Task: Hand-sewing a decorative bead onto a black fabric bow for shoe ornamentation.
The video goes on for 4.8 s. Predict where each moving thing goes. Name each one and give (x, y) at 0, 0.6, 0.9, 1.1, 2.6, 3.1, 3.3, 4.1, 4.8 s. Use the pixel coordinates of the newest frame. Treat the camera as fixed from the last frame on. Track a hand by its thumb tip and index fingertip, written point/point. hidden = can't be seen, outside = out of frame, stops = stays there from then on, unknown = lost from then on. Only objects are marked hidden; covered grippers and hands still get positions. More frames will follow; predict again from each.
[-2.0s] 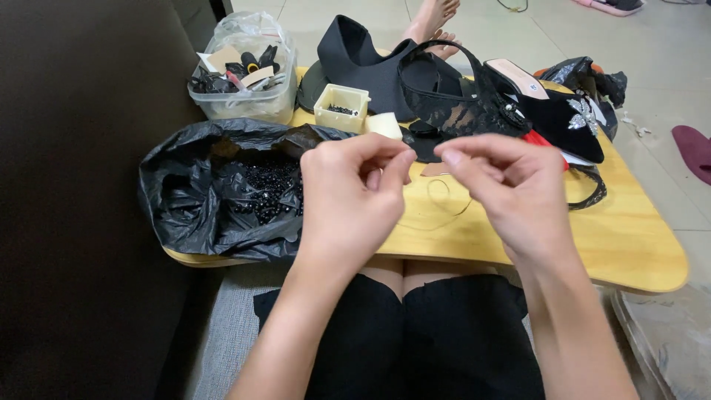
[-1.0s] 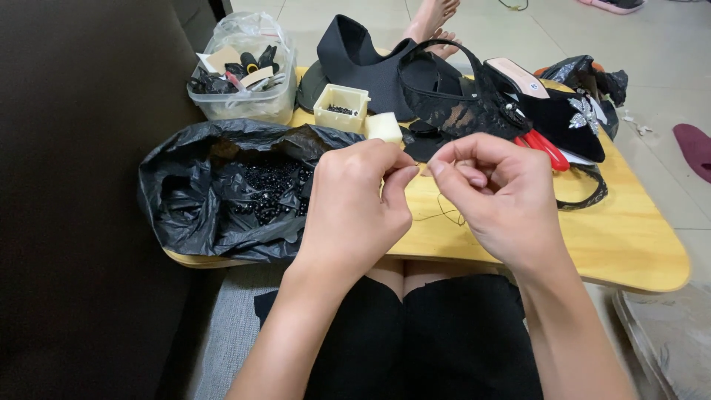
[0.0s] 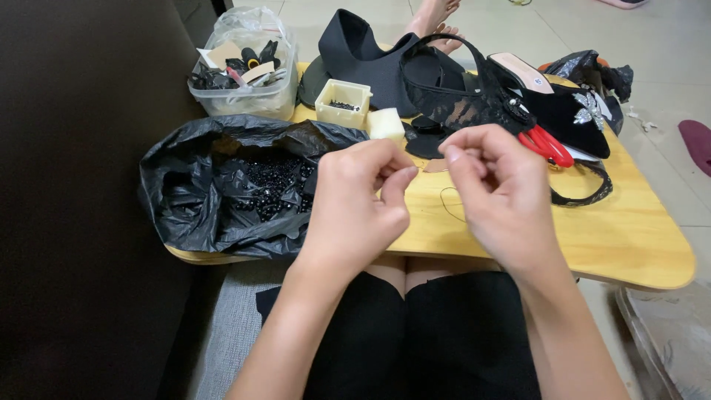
small black thread snips: hidden (531, 206) (531, 206) (504, 183) (440, 177) (440, 163) (483, 160) (487, 171) (512, 188)
needle with black thread: (447, 200) (437, 222) (433, 212) (445, 205) (422, 213) (425, 212) (446, 208) (397, 184) (419, 182)
left hand: (400, 178)/(408, 175) (399, 183)/(402, 184) (389, 174)/(394, 172) (392, 172)/(396, 170) (397, 169)/(405, 164) (406, 178)/(411, 176) (403, 177)/(407, 175) (180, 138)/(182, 139) (378, 171)/(389, 123)
right hand: (450, 157)/(443, 154) (425, 168)/(420, 172) (446, 168)/(442, 158) (490, 187)/(505, 182) (436, 182)/(434, 181) (438, 162)/(432, 176) (472, 165)/(484, 163) (510, 179)/(502, 192) (447, 193)/(436, 210)

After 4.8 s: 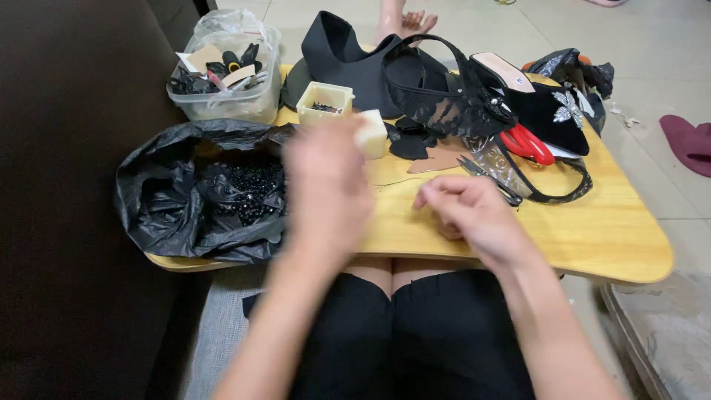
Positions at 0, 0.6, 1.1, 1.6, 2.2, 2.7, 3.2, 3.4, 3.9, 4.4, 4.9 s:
black fabric bow with rhinestone: (307, 188) (307, 188) (307, 188) (307, 188) (328, 187) (315, 186) (342, 143) (364, 170) stops
needle with black thread: (398, 181) (424, 199) (415, 187) (428, 201) (402, 239) (407, 241) (403, 210) (411, 215) stops
left hand: (357, 171)/(364, 123) (420, 190)/(420, 215) (396, 184)/(395, 200) (417, 205)/(417, 217) (343, 196)/(339, 175) (317, 197)/(318, 176) (337, 132)/(353, 134) (356, 150)/(365, 160) stops
right hand: (428, 191)/(417, 208) (424, 199)/(420, 213) (436, 182)/(426, 194) (468, 158)/(456, 172) (479, 152)/(461, 169) (478, 152)/(462, 169) (474, 155)/(458, 171) (475, 155)/(459, 172) (474, 154)/(458, 170) (473, 154)/(458, 170) (469, 153)/(456, 169)

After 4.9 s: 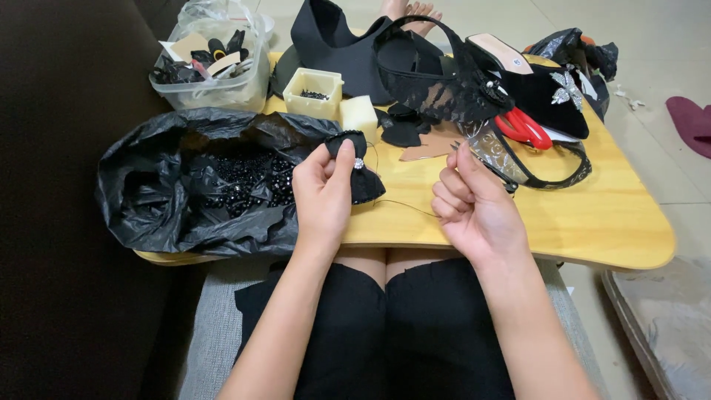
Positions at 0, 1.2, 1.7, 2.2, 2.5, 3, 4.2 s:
black fabric bow with rhinestone: (358, 166) (347, 161) (347, 161) (347, 161) (345, 160) (383, 185) (400, 178)
left hand: (346, 144)/(358, 150) (334, 138)/(347, 138) (333, 138)/(346, 139) (333, 137)/(346, 138) (332, 137)/(345, 140) (385, 165)/(379, 173) (379, 175)/(374, 156)
right hand: (465, 142)/(452, 160) (465, 143)/(452, 161) (463, 144)/(451, 163) (463, 145)/(450, 163) (473, 142)/(447, 158) (415, 171)/(406, 168) (453, 149)/(455, 180)

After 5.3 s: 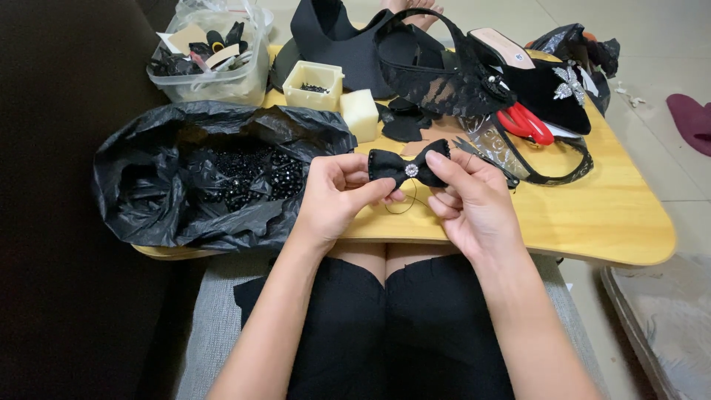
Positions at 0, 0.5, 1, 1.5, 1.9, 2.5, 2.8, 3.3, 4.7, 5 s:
left hand: (395, 186)/(399, 174) (396, 185)/(401, 172) (397, 183)/(402, 171) (397, 183)/(402, 171) (390, 178)/(394, 171) (386, 174)/(391, 176) stops
right hand: (431, 153)/(439, 163) (429, 155)/(435, 160) (429, 155)/(435, 159) (429, 155)/(435, 160) (430, 158)/(436, 162) (413, 171)/(420, 171) (409, 173)/(413, 172) stops

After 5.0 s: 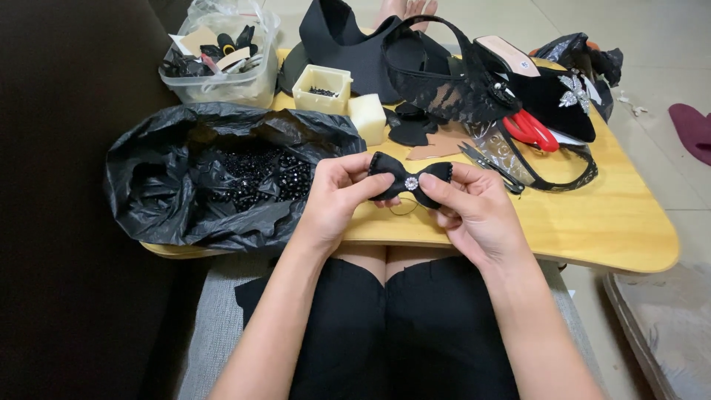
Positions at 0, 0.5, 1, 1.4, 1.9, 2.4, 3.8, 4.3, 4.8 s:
black fabric bow with rhinestone: (410, 181) (407, 181) (405, 181) (404, 182) (405, 182) (406, 181) (470, 152) (436, 166) (436, 163)
needle with black thread: (404, 210) (405, 211) (405, 211) (404, 212) (405, 213) (405, 212) (446, 205) (412, 199) (407, 200)
left hand: (392, 179)/(400, 177) (408, 186)/(405, 193) (411, 187)/(402, 195) (410, 189)/(402, 193) (409, 189)/(403, 194) (411, 192)/(403, 192) (418, 198)/(409, 207) (291, 206)/(289, 200) (310, 210)/(305, 203)
right hand: (418, 180)/(421, 178) (413, 177)/(417, 176) (411, 179)/(414, 179) (404, 186)/(413, 177) (404, 180)/(413, 176) (407, 180)/(415, 177) (474, 143)/(483, 150) (436, 161)/(448, 162) (437, 160)/(448, 158)

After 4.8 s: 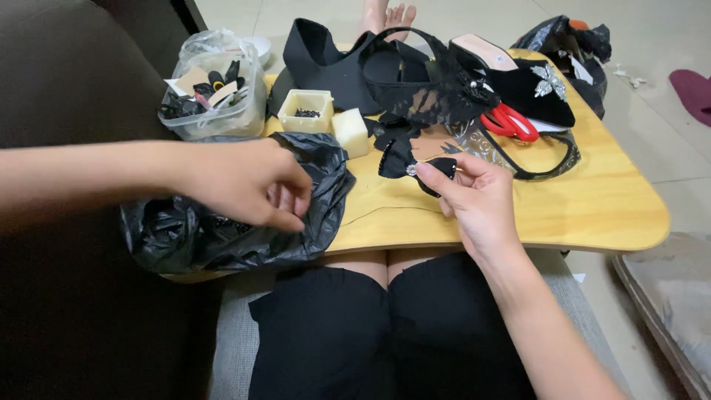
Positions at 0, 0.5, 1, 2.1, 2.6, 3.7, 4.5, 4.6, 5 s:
black fabric bow with rhinestone: (413, 169) (357, 192) (363, 192) (366, 191) (362, 196) (365, 189) stops
needle with black thread: (389, 208) (357, 221) stops
left hand: (295, 228)/(292, 221) (344, 200)/(344, 188) (340, 204)/(328, 206) (342, 199)/(343, 190) (342, 203)/(342, 191) (337, 193)/(341, 188) (334, 180)/(333, 168) (333, 184)/(334, 172) (337, 184)/(336, 177)
right hand: (414, 166)/(425, 163) (358, 193)/(368, 185) (363, 191)/(373, 186) (367, 189)/(375, 183) (363, 194)/(371, 188) (366, 186)/(375, 185) (369, 183)/(378, 182) stops

